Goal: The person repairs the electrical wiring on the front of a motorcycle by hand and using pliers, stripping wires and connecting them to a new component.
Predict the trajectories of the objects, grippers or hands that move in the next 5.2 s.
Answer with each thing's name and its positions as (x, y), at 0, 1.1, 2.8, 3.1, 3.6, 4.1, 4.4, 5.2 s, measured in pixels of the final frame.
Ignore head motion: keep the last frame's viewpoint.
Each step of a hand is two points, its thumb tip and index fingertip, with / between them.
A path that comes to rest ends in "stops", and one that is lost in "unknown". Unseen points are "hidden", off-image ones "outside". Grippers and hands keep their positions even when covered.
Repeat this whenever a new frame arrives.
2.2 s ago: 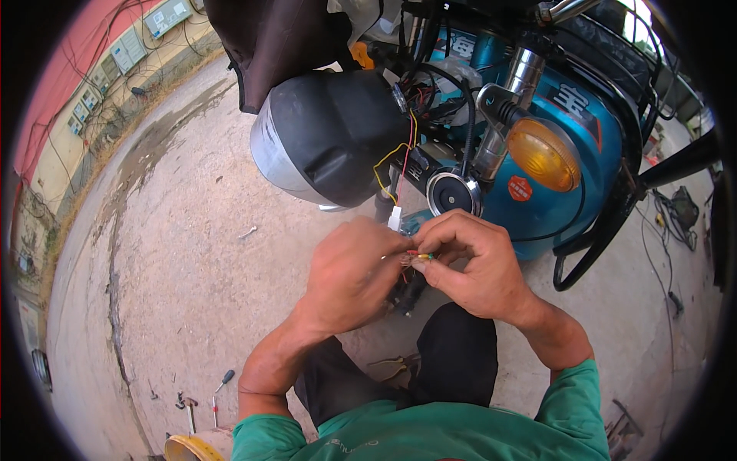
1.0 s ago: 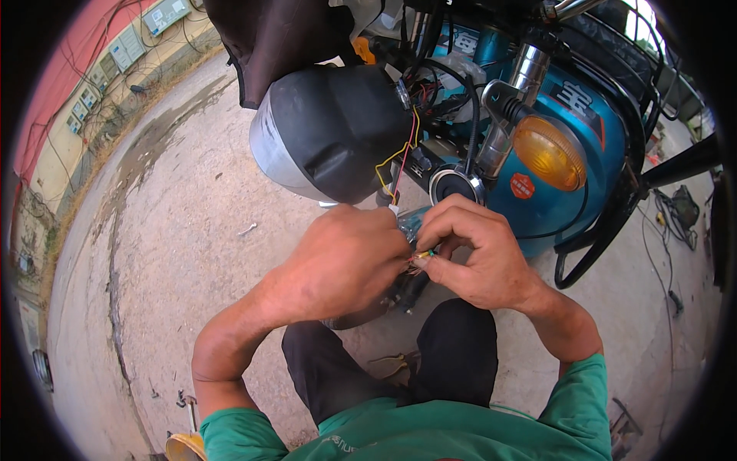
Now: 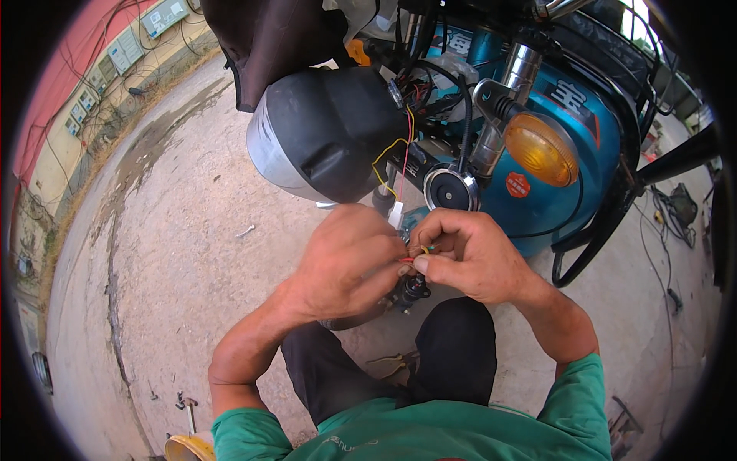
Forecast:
black ignition switch with blue end and coloured wires: (413, 286) (441, 262) (445, 315) (450, 322) (442, 280) (450, 327) (429, 299) (430, 310)
left hand: (395, 266)/(402, 250) (406, 256)/(406, 252) (405, 258)/(423, 230) (410, 256)/(421, 237) (409, 270)/(412, 260) (408, 263)/(424, 248) (402, 264)/(414, 250) (408, 264)/(417, 245)
right hand: (420, 264)/(416, 253) (440, 254)/(440, 243) (443, 248)/(439, 247) (447, 246)/(437, 248) (436, 268)/(440, 256) (447, 253)/(438, 253) (436, 272)/(434, 261) (442, 265)/(440, 254)

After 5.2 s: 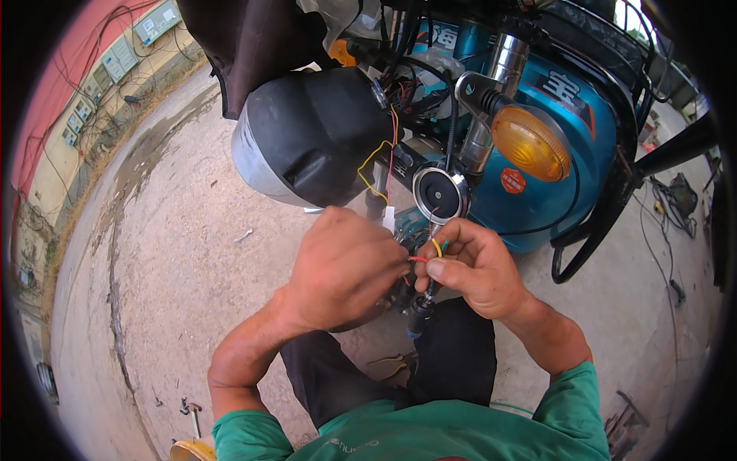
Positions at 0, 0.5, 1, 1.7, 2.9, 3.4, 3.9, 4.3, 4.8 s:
black ignition switch with blue end and coloured wires: (420, 313) (418, 311) (415, 311) (409, 318) (402, 315) (415, 318) (422, 312) (424, 316) (417, 315)
white plug connector with wires: (389, 218) (395, 217) (396, 217) (419, 221) (413, 225) (414, 224) (413, 222) stops
left hand: (396, 267)/(404, 248) (398, 269)/(417, 252) (394, 272)/(416, 252) (416, 330)/(415, 308) (403, 326)/(405, 305) (415, 330)/(418, 308) (425, 327)/(425, 306) (424, 324)/(423, 310) (403, 309)/(400, 286)
right hand: (431, 267)/(429, 256) (426, 272)/(424, 261) (424, 268)/(420, 257) (435, 283)/(436, 277) (421, 284)/(419, 276) (430, 281)/(429, 279) (426, 287)/(430, 279) (432, 298)/(431, 282) (426, 304)/(424, 290)

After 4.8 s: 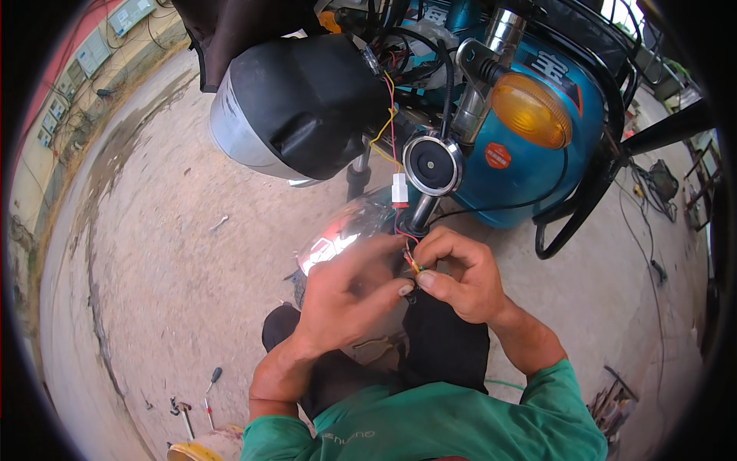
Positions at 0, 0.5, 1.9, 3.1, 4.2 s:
black ignition switch with blue end and coloured wires: (413, 290) (413, 286) (450, 260) (410, 198) hidden
keys with black heads: hidden hidden hidden (162, 225) (294, 314)
white plug connector with wires: (400, 190) (398, 191) (382, 190) (329, 117) hidden
left hand: (398, 285)/(393, 260) (384, 288)/(380, 279) (369, 270)/(378, 261) (321, 219)/(330, 211) (292, 319)/(289, 320)
right hand: (422, 278)/(419, 264) (418, 283)/(417, 268) (443, 257)/(444, 238) (387, 94)/(379, 109) (416, 213)/(422, 220)

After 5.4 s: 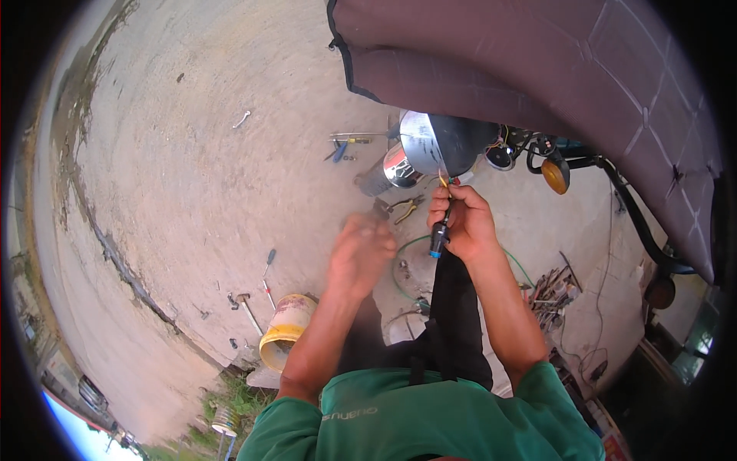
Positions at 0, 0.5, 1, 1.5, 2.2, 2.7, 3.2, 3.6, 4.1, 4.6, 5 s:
black ignition switch with blue end and coloured wires: (439, 236) (433, 239) (427, 225) (428, 214) (430, 248) (424, 247) (445, 248) (451, 251) (444, 254) (449, 236) (448, 233)
keys with black heads: (380, 210) hidden hidden hidden (312, 199) (401, 222) (418, 223) (421, 223) (417, 226) (392, 237) (411, 268)
left hand: (365, 233)/(366, 224) (352, 240)/(354, 237) (347, 204)/(348, 202) (358, 146)/(352, 140) (307, 205)/(307, 196) (397, 229)/(397, 223) (410, 230)/(418, 225) (412, 219)/(421, 211) (410, 217)/(416, 208) (391, 233)/(394, 228) (412, 269)/(414, 261)
right hand: (454, 185)/(445, 179) (445, 198)/(439, 189) (445, 213)/(447, 205) (450, 204)/(446, 188) (450, 204)/(446, 194) (426, 214)/(425, 192) (433, 219)/(438, 200) (431, 222)/(436, 205) (425, 222)/(433, 209) (473, 183)/(468, 185) (475, 183)/(469, 183)

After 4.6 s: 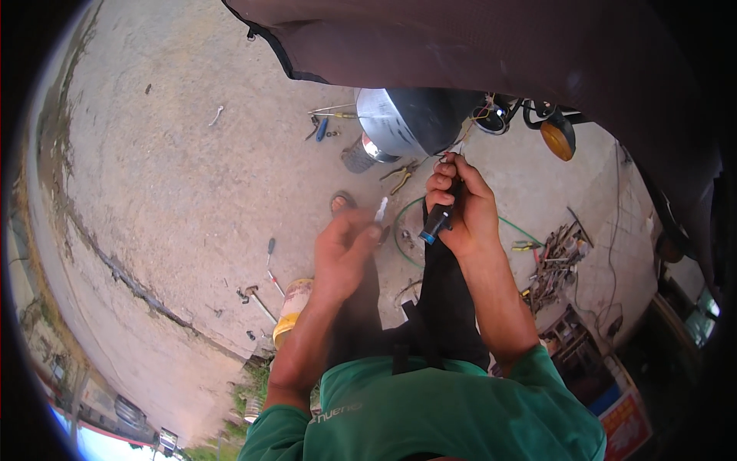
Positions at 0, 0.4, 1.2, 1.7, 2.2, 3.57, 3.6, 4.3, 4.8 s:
black ignition switch with blue end and coloured wires: (436, 222) (436, 218) (430, 226) (437, 226) (437, 223) (450, 212) stops
keys with black heads: (378, 224) (400, 259) (400, 244) (412, 254) (409, 248) (417, 243) (417, 242) (412, 241) (410, 234)
left hand: (370, 226)/(374, 219) (397, 265)/(398, 257) (408, 248)/(408, 241) (409, 250)/(410, 257) (411, 249)/(407, 250) (414, 255)/(408, 242) (413, 254)/(408, 241) (410, 241)/(408, 231) (407, 239)/(402, 225)
right hand: (460, 158)/(454, 160) (462, 156)/(455, 157) (452, 171)/(447, 167) (458, 174)/(452, 165) (459, 169)/(453, 159) (466, 162)/(462, 157) (465, 162)/(461, 157) (472, 165)/(466, 156) (468, 173)/(459, 158)

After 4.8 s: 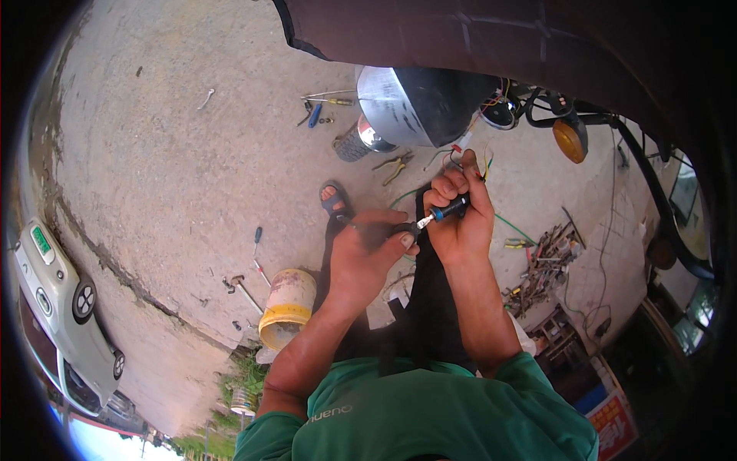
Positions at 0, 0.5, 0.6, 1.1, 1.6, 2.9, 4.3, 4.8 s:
black ignition switch with blue end and coloured wires: (450, 207) (446, 213) (445, 216) (440, 217) (436, 215) (456, 210) (430, 225) (428, 237)
keys with black heads: (409, 232) (406, 237) (406, 238) (401, 241) (400, 244) (394, 253) (410, 247) (413, 271)
left hand: (405, 237)/(399, 221) (408, 240)/(403, 240) (409, 240)/(404, 240) (404, 242)/(406, 242) (405, 247)/(399, 238) (400, 255)/(404, 251) (419, 252)/(406, 255) (414, 258)/(419, 272)
right hand: (475, 168)/(466, 151) (477, 170)/(466, 152) (476, 173)/(467, 154) (470, 172)/(463, 156) (463, 168)/(456, 155) (477, 170)/(466, 152) (445, 183)/(437, 165) (442, 196)/(436, 168)

